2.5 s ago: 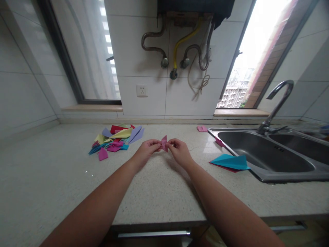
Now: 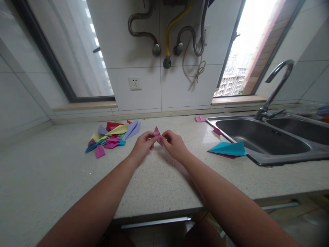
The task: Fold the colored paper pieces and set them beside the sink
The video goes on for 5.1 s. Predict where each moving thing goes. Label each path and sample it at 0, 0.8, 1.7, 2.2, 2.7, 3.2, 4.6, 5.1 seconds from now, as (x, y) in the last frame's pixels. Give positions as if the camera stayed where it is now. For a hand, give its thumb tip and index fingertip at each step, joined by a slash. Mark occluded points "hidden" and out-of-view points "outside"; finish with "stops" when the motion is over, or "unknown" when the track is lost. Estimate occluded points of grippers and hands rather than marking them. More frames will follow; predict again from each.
left hand: (159, 137)/(158, 136) (159, 138)/(160, 141) (155, 134)/(157, 136) (152, 132)/(153, 132) (149, 132)/(150, 130) (148, 132)/(148, 136) stops
right hand: (161, 138)/(162, 140) (161, 138)/(163, 141) (159, 138)/(161, 137) (164, 138)/(163, 138) (168, 135)/(167, 135) (166, 138)/(166, 138) (166, 140)/(167, 143) (165, 139)/(167, 143)

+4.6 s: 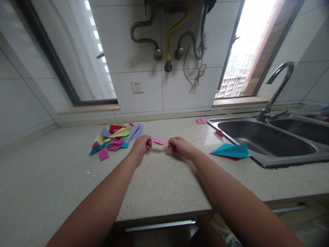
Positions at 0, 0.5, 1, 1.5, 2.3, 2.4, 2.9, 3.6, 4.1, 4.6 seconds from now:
pink folded paper boat: (159, 141) (159, 141) (159, 140) (160, 140) (159, 139) (158, 139) (159, 140) (160, 139) (182, 122) (198, 126)
left hand: (151, 138)/(151, 141) (152, 136)/(151, 140) (151, 135)/(150, 140) (153, 135)/(153, 137) (152, 134)/(152, 137) (152, 135)/(151, 138) (152, 135)/(151, 138) (153, 135)/(153, 135) (159, 144)/(159, 144) (161, 144)/(161, 146)
right hand: (169, 143)/(170, 146) (168, 142)/(169, 146) (167, 142)/(169, 146) (169, 141)/(170, 146) (169, 142)/(169, 144) (169, 142)/(169, 145) (168, 142)/(169, 146) (171, 144)/(171, 145) (192, 130)/(192, 131) unknown

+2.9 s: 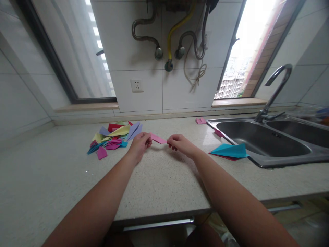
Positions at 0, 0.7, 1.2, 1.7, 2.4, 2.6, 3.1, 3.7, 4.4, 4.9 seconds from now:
pink folded paper boat: (158, 139) (160, 138) (182, 122) (198, 126) (216, 131) stops
left hand: (151, 134)/(150, 137) (153, 134)/(153, 134) (159, 143)/(158, 143) (160, 143)/(160, 145) (161, 143)/(160, 146) (161, 144)/(160, 146) (161, 143)/(161, 146) (159, 143)/(160, 145) (157, 144)/(158, 147) (132, 130)/(134, 128)
right hand: (168, 141)/(168, 145) (171, 143)/(171, 145) (191, 130)/(191, 131) unknown

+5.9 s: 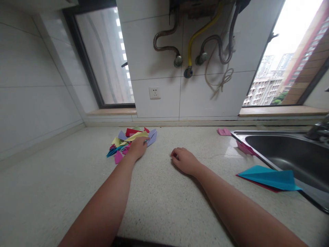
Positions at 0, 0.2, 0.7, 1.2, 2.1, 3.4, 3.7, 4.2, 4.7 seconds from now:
lavender paper airplane: (152, 137) (155, 137) (167, 140) (172, 141) (176, 143) (174, 141) (173, 140) (176, 140) (173, 138)
left hand: (147, 143)/(150, 139) (150, 143)/(153, 138) (159, 145)/(159, 138) (162, 145)/(160, 138) (168, 150)/(169, 145) (164, 144)/(164, 143) (164, 143)/(163, 142) (164, 145)/(165, 142) (161, 143)/(161, 140)
right hand: (174, 158)/(173, 158) (175, 158)/(173, 158) (177, 155)/(175, 155) (180, 150)/(177, 148) (178, 148)/(178, 145) (185, 142)/(183, 141) (186, 142)/(182, 140) (186, 142)/(185, 140) (191, 139)/(187, 138)

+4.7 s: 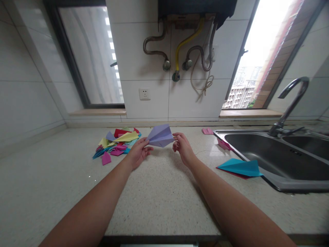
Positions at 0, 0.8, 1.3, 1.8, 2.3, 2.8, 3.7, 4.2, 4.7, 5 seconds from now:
lavender paper airplane: (161, 136) (163, 140) (164, 143) (160, 143) (156, 142) (155, 146) (164, 146) (165, 141) stops
left hand: (150, 142)/(150, 139) (151, 143)/(151, 140) (155, 145)/(157, 143) (153, 143)/(153, 140) (151, 142)/(152, 139) (150, 140)/(151, 139) (154, 143)/(155, 143) (159, 149)/(160, 148) (163, 153)/(161, 152) (158, 147)/(158, 148)
right hand: (177, 136)/(174, 136) (170, 148)/(166, 142) (166, 148)/(165, 148) (168, 146)/(164, 146) (166, 144)/(162, 143) (165, 147)/(161, 143) (167, 148)/(162, 143) (169, 143)/(168, 146) (168, 142)/(167, 147) (170, 140)/(168, 145)

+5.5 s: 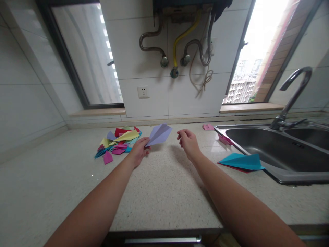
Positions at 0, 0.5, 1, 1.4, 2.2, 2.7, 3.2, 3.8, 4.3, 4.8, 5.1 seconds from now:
lavender paper airplane: (159, 134) (156, 142) (149, 141) (150, 143) (157, 140) (166, 140) (181, 138) (181, 141) (183, 134) (253, 138) (252, 143)
left hand: (150, 140)/(150, 140) (148, 138)/(148, 137) (144, 137)/(145, 138) (146, 138)/(146, 137) (148, 138)/(148, 136) (148, 137)/(150, 137) (152, 140)/(154, 141) (154, 142)/(156, 144) (158, 148)/(160, 150) (159, 151)/(160, 152) (160, 151)/(160, 153)
right hand: (180, 132)/(177, 134) (176, 135)/(173, 137) (170, 139)/(168, 142) (169, 140)/(166, 143) (166, 144)/(164, 136) (176, 134)/(174, 135) (182, 133)/(181, 134) (181, 133)/(178, 135) (194, 129)/(193, 131) (266, 144)/(265, 143) (263, 146)/(266, 147)

